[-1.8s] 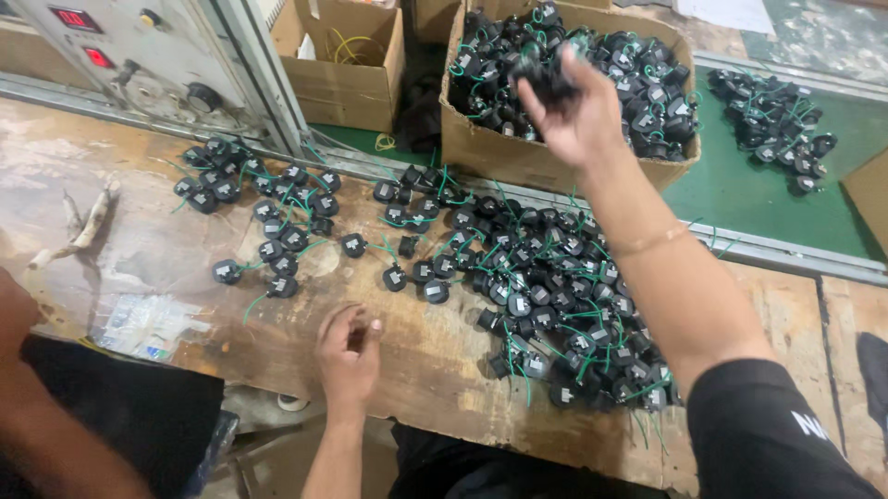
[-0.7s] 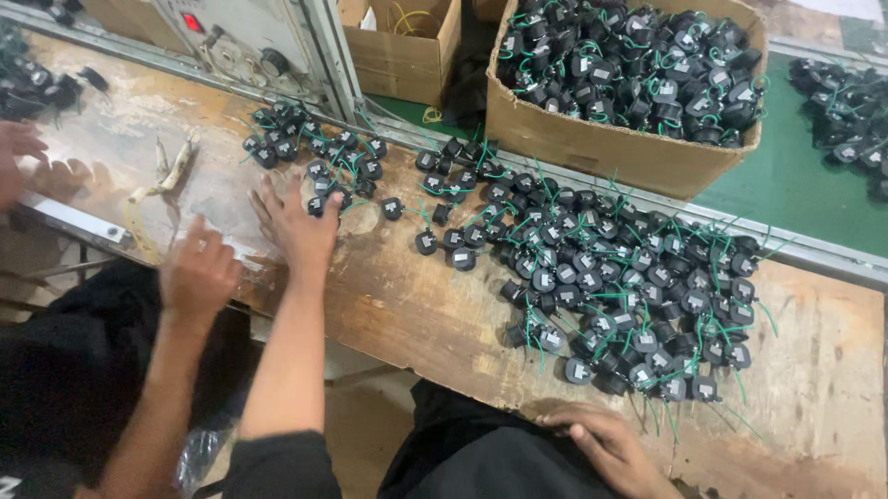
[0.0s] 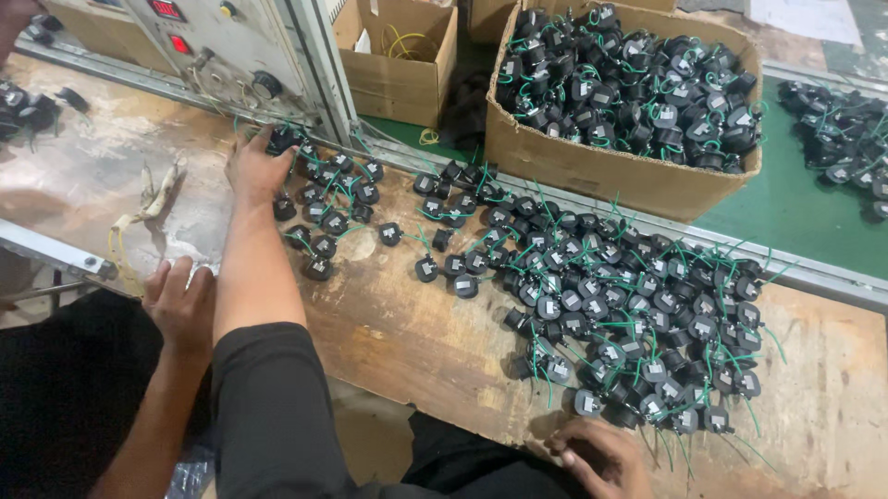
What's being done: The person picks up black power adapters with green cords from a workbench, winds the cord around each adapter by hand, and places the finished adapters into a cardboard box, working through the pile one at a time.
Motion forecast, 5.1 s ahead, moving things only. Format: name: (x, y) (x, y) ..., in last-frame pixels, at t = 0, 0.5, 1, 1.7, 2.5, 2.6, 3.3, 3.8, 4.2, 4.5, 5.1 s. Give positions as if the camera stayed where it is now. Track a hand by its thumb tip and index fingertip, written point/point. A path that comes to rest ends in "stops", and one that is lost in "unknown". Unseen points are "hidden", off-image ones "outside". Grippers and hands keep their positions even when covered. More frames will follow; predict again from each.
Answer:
cluster of black adapters with green cords: (316, 183) (396, 225) (443, 247) hidden hidden hidden hidden hidden hidden hidden hidden
black adapter with green cord: hidden hidden (411, 326) (393, 338) (536, 442) (532, 449) (543, 431) hidden hidden hidden hidden
black adapter with green cord: hidden hidden hidden (424, 315) (424, 315) (424, 315) (415, 323) (557, 418) (532, 427) (551, 433) (547, 434)
left hand: (306, 141)/(275, 106) (403, 196)/(395, 163) (437, 203)/(428, 184) (420, 332)/(406, 321) (538, 462)/(532, 439) (543, 455)/(525, 436) (406, 322)/(409, 312) (553, 402)/(568, 393) (538, 416)/(523, 406) (428, 334)/(417, 310) (412, 331)/(385, 309)
right hand: (564, 454)/(563, 441) (558, 455)/(552, 438) (543, 444)/(541, 427) (522, 454)/(514, 436) (521, 463)/(521, 435) (516, 468)/(516, 438) (527, 444)/(528, 410) (540, 421)/(542, 391) (524, 435)/(527, 399) (525, 442)/(531, 416) (527, 439)/(516, 440)

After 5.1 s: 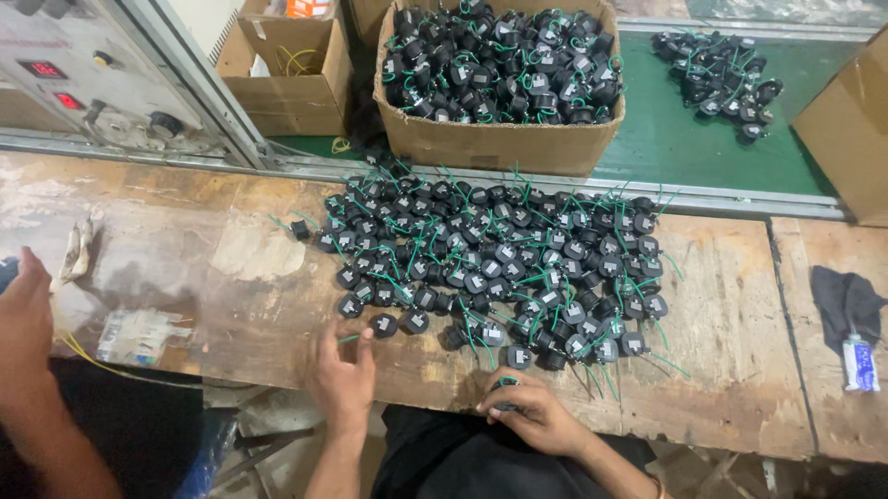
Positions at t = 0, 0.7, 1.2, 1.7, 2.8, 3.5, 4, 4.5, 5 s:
black adapter with green cord: (383, 326) (448, 369) (501, 405) (490, 416) hidden hidden hidden hidden hidden
black adapter with green cord: (350, 306) (350, 306) (350, 306) (350, 306) (364, 309) (442, 365) (486, 380) (486, 388) (507, 406)
black adapter with green cord: (415, 322) (415, 322) (415, 322) (415, 322) (415, 322) (415, 322) (415, 322) (415, 322) (427, 345)
left hand: (369, 334)/(338, 319) (399, 358)/(414, 337) (487, 392)/(489, 384) (497, 404)/(484, 395) (377, 310)/(357, 289) (435, 347)/(437, 343) (475, 375)/(472, 368) (475, 388)/(466, 375) (437, 345)/(424, 328)
right hand: (493, 410)/(483, 413) (495, 407)/(490, 390) (493, 425)/(492, 379) (483, 436)/(487, 407) (495, 159)/(491, 141) (489, 407)/(483, 350) (480, 400)/(476, 365) (490, 405)/(488, 367) (495, 416)/(483, 400)

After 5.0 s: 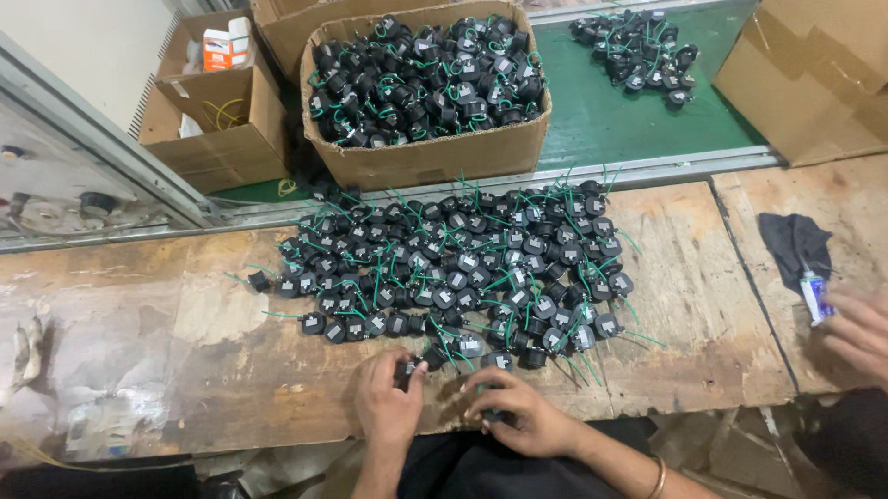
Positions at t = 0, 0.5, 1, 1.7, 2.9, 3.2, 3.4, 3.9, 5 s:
black adapter with green cord: (407, 370) (492, 413) (485, 412) (493, 409) hidden hidden hidden hidden hidden
black adapter with green cord: hidden hidden hidden hidden (510, 411) (505, 420) (495, 421) (510, 414) hidden
black adapter with green cord: hidden hidden hidden hidden (379, 346) (379, 346) (379, 346) (379, 347) (512, 416)
left hand: (419, 367)/(403, 353) (489, 403)/(491, 392) (485, 405)/(469, 400) (402, 357)/(401, 329) (483, 392)/(481, 379) (489, 429)/(483, 416) (492, 415)/(471, 412) (379, 385)/(392, 360) (412, 376)/(406, 361)
right hand: (488, 426)/(472, 413) (480, 433)/(473, 401) (478, 427)/(476, 402) (486, 423)/(471, 418) (491, 436)/(486, 393) (483, 444)/(484, 410) (475, 439)/(475, 402) (479, 438)/(491, 412) (480, 445)/(466, 394)

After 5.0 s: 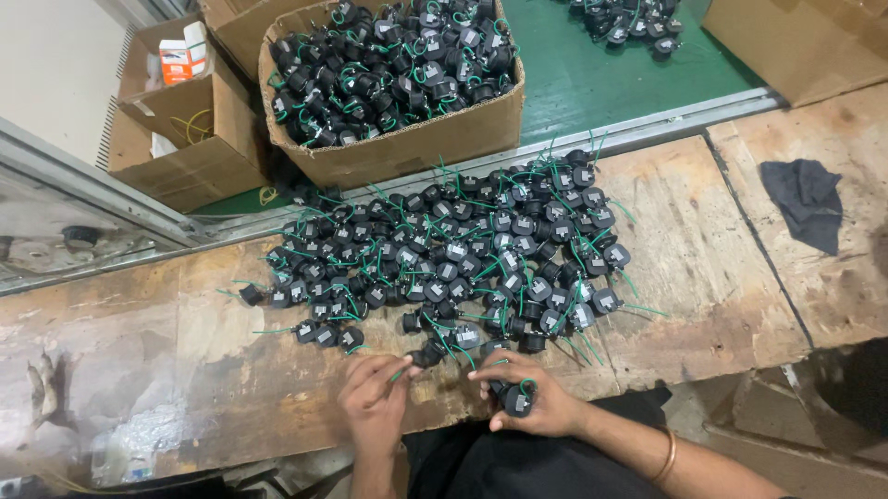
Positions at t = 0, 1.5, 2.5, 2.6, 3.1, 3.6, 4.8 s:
black adapter with green cord: (427, 356) (487, 354) (515, 338) (518, 344) (525, 367) (542, 353) hidden
black adapter with green cord: hidden hidden (455, 393) (502, 375) (501, 390) (516, 379) hidden
left hand: (416, 369)/(408, 355) (490, 390)/(492, 367) (432, 366)/(428, 352) (476, 354)/(476, 343) (497, 386)/(487, 373) (498, 380)/(493, 355) (380, 367)/(369, 355)
right hand: (490, 430)/(472, 381) (487, 409)/(482, 363) (537, 363)/(506, 330) (525, 377)/(500, 340) (514, 402)/(508, 363) (530, 395)/(522, 348) outside

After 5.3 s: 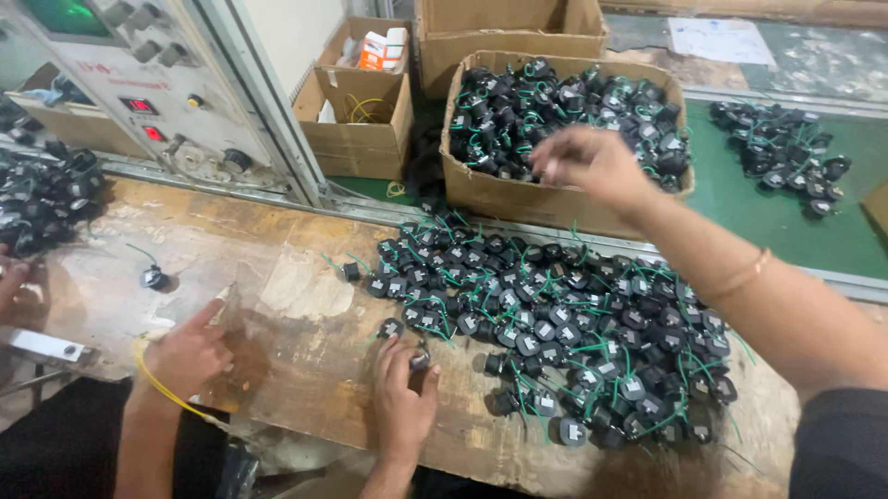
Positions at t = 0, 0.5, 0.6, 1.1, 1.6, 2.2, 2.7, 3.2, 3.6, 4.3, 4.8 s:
black adapter with green cord: (419, 360) (429, 376) (409, 367) (565, 451) (551, 466) (557, 478) (557, 463) hidden hidden hidden hidden
black adapter with green cord: hidden hidden hidden hidden hidden (460, 318) (431, 360) (561, 470) (542, 461) (532, 449) (530, 440)
left hand: (436, 370)/(419, 350) (436, 370)/(423, 356) (422, 360)/(410, 351) (553, 443)/(570, 432) (523, 458)/(528, 444) (473, 373)/(477, 348) (444, 371)/(438, 352) (566, 462)/(563, 454) (187, 334)/(190, 330) (190, 331)/(194, 331) (218, 308)/(221, 314)
right hand: (547, 175)/(538, 165) (542, 496)/(532, 480) (535, 478)/(523, 449) (534, 459)/(536, 408) (522, 490)/(531, 446) (529, 490)/(532, 459) (526, 476)/(524, 438) (570, 476)/(568, 423) (523, 479)/(519, 446) (514, 469)/(509, 425) (515, 458)/(508, 413)

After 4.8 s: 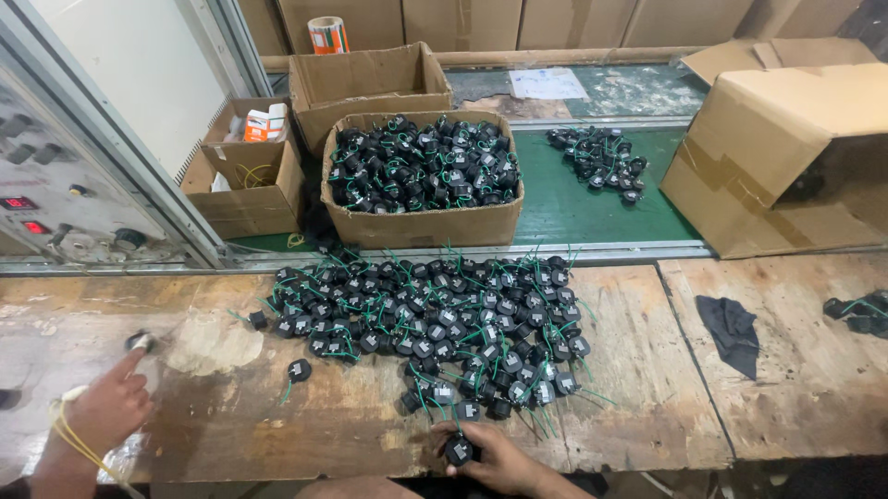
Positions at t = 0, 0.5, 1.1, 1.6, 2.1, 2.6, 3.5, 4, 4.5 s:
black adapter with green cord: (411, 401) (411, 401) (411, 401) (411, 401) (411, 401) (411, 401) (403, 407) (364, 411) (478, 436)
left hand: (121, 398)/(125, 404) (101, 423)/(105, 431) (101, 413)/(101, 430) (125, 406)/(123, 414) (444, 430)/(441, 406) (462, 444)/(460, 436) (408, 416)/(394, 388) (381, 411)/(368, 394) (472, 430)/(477, 418)
right hand: (448, 471)/(435, 430) (451, 465)/(434, 415) (449, 469)/(435, 409) (452, 460)/(439, 405) (461, 478)/(449, 435) (462, 466)/(464, 444) (458, 478)/(447, 421) (465, 458)/(453, 441) (471, 460)/(468, 422)

